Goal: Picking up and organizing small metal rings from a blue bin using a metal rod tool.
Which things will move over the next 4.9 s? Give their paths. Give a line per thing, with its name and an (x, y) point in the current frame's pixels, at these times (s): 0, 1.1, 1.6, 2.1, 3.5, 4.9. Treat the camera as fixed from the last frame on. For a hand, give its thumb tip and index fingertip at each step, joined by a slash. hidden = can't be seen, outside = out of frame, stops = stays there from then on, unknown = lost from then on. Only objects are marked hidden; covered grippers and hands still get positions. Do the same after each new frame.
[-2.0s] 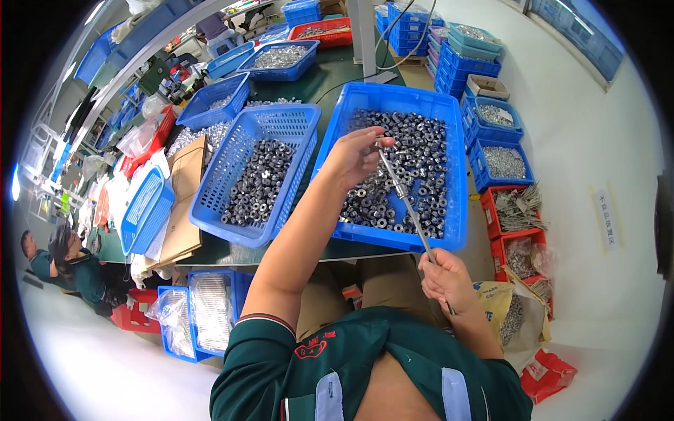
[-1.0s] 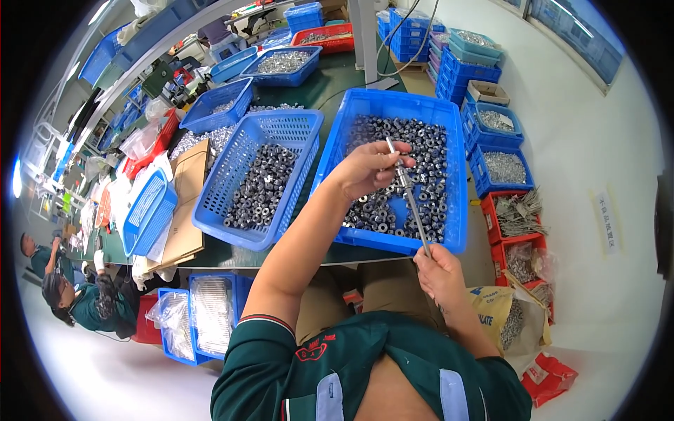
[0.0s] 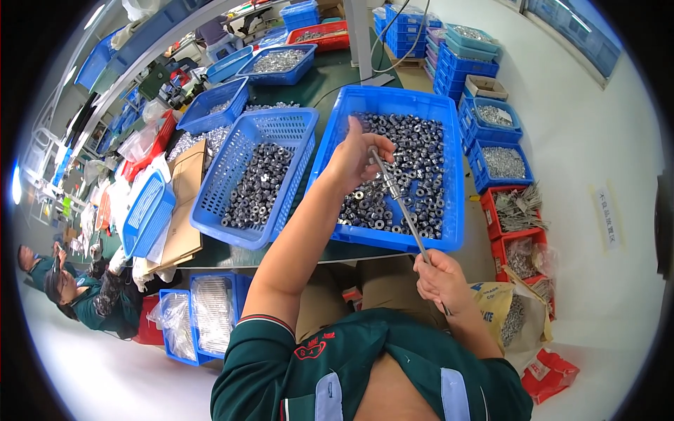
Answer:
long metal rod: (414, 230) (415, 227) (424, 224) (413, 227) (412, 230) (401, 221)
stack of small metal rings: (392, 186) (393, 177) (407, 179) (391, 182) (392, 185) (378, 168)
left hand: (351, 117)/(391, 147) (390, 138)/(393, 127) (375, 140)/(382, 133) (372, 134)/(378, 126) (374, 138)/(377, 126) (356, 128)/(364, 104)
right hand: (421, 264)/(420, 269) (422, 251)/(417, 260) (432, 257)/(427, 264) (424, 260)/(419, 268) (421, 262)/(417, 267) (407, 253)/(402, 261)

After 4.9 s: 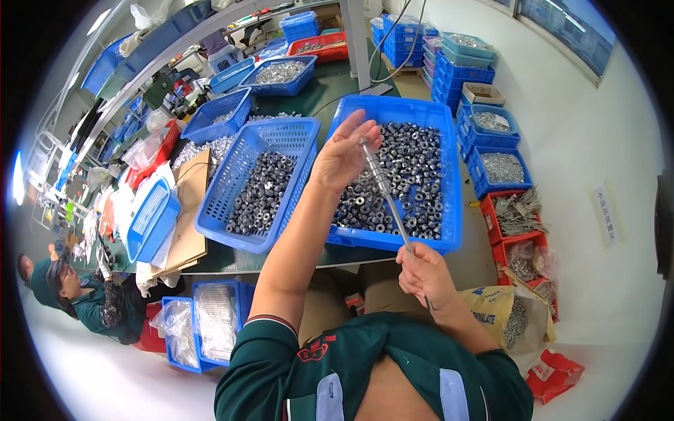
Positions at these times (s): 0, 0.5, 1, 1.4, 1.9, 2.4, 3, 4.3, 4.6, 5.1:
long metal rod: (400, 223) (403, 220) (405, 215) (356, 198) (285, 214) (430, 199) (465, 229) (444, 236) (434, 234) (432, 234)
stack of small metal rings: (377, 174) (384, 172) (386, 165) (327, 167) (267, 188) hidden hidden hidden hidden hidden
left hand: (356, 136)/(363, 113) (365, 135)/(382, 143) (370, 142)/(392, 145) (335, 189)/(351, 175) (278, 197)/(280, 193) (283, 154)/(286, 143) (406, 236)/(424, 223) (400, 155)/(409, 160) (392, 144)/(407, 153) (405, 158)/(417, 171)
right hand: (407, 254)/(403, 263) (408, 251)/(405, 260) (408, 244)/(404, 254) (364, 210)/(363, 223) (286, 221)/(287, 227) (433, 235)/(429, 239) (464, 264)/(462, 267) (456, 268)/(452, 275) (440, 270)/(437, 275) (437, 268)/(434, 274)

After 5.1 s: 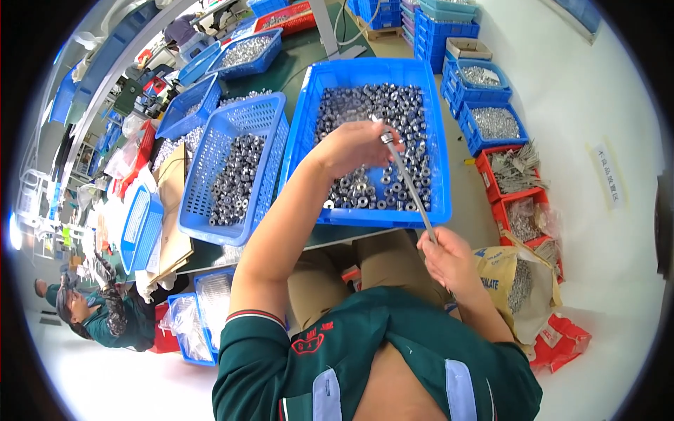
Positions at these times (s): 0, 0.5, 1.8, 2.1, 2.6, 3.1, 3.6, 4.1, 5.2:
long metal rod: (419, 204) (444, 198) (437, 213) (437, 214) (437, 211) (435, 207) (432, 212) hidden (428, 207)
stack of small metal rings: (388, 138) (430, 154) (420, 175) (421, 175) (417, 174) (413, 170) (409, 174) hidden (406, 170)
left hand: (380, 122)/(397, 135) (389, 162)/(392, 158) (382, 168)/(388, 156) (385, 167)/(391, 160) (382, 128)/(388, 126) (381, 117)/(389, 121) (390, 134)/(394, 130) (372, 170)/(373, 163) (376, 124)/(385, 126)
right hand: (428, 241)/(424, 248) (447, 234)/(442, 239) (439, 245)/(437, 249) (440, 245)/(438, 250) (452, 239)/(443, 250) stops

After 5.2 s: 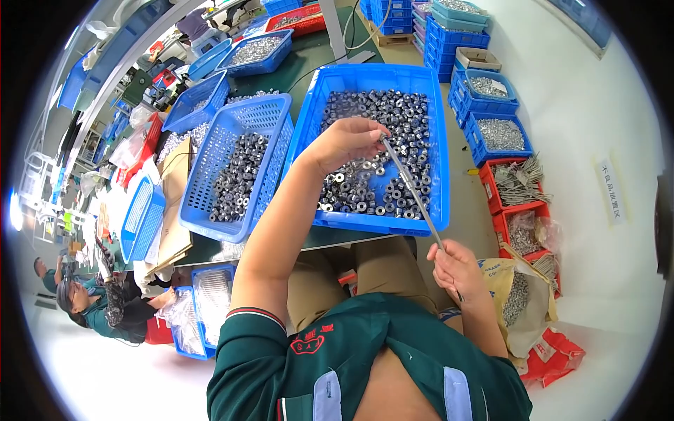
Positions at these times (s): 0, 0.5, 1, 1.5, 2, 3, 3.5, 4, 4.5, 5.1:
stack of small metal rings: (406, 178) (414, 170) (416, 170) (413, 172) (409, 173) (427, 186) (423, 188) (420, 188) (418, 181) (417, 181)
left hand: (379, 131)/(387, 132) (394, 172)/(401, 168) (381, 172)/(384, 165) (383, 127)/(388, 126) (386, 130)/(394, 131) (385, 165)/(382, 156) (383, 133)/(389, 124) (387, 123)/(394, 123) (402, 147)/(399, 117) (379, 152)/(381, 147)

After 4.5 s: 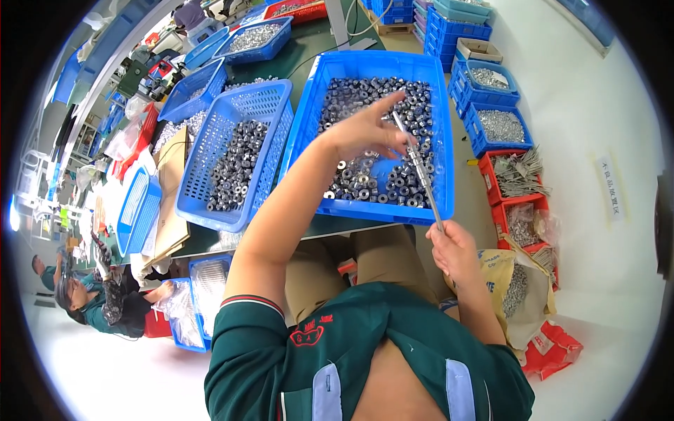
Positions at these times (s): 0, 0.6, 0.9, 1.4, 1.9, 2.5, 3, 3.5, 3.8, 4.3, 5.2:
stack of small metal rings: (420, 169) (420, 169) (418, 171) (415, 169) (415, 170) (422, 165) (413, 173) (412, 172) (414, 166) (419, 163) (409, 161)
left hand: (404, 135)/(401, 105) (379, 140)/(382, 135) (378, 110)/(386, 108) (385, 108)/(392, 119) (407, 141)/(407, 148) (365, 142)/(365, 134) (382, 113)/(385, 113) (383, 113)/(385, 111) (395, 119)/(399, 115) (367, 145)/(372, 141) (377, 109)/(382, 107)

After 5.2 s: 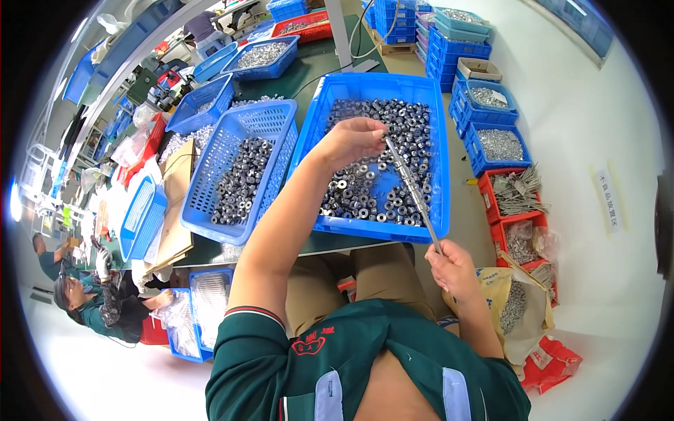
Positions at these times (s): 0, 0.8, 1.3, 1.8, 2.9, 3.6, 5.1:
long metal rod: (425, 217) (411, 206) (271, 194) (269, 225) (428, 214) (425, 216) (432, 206)
stack of small metal rings: (409, 181) (391, 167) (249, 174) hidden hidden hidden hidden
left hand: (379, 131)/(384, 129) (358, 133)/(372, 114) (266, 183)/(270, 176) (247, 186)/(256, 175) (352, 181)/(360, 180) (374, 124)/(385, 130) (359, 190)/(363, 180)
right hand: (431, 254)/(432, 259) (414, 244)/(415, 249) (275, 202)/(279, 210) (274, 231)/(277, 240) (431, 250)/(430, 255) (428, 255)/(429, 258) (433, 242)/(431, 247)

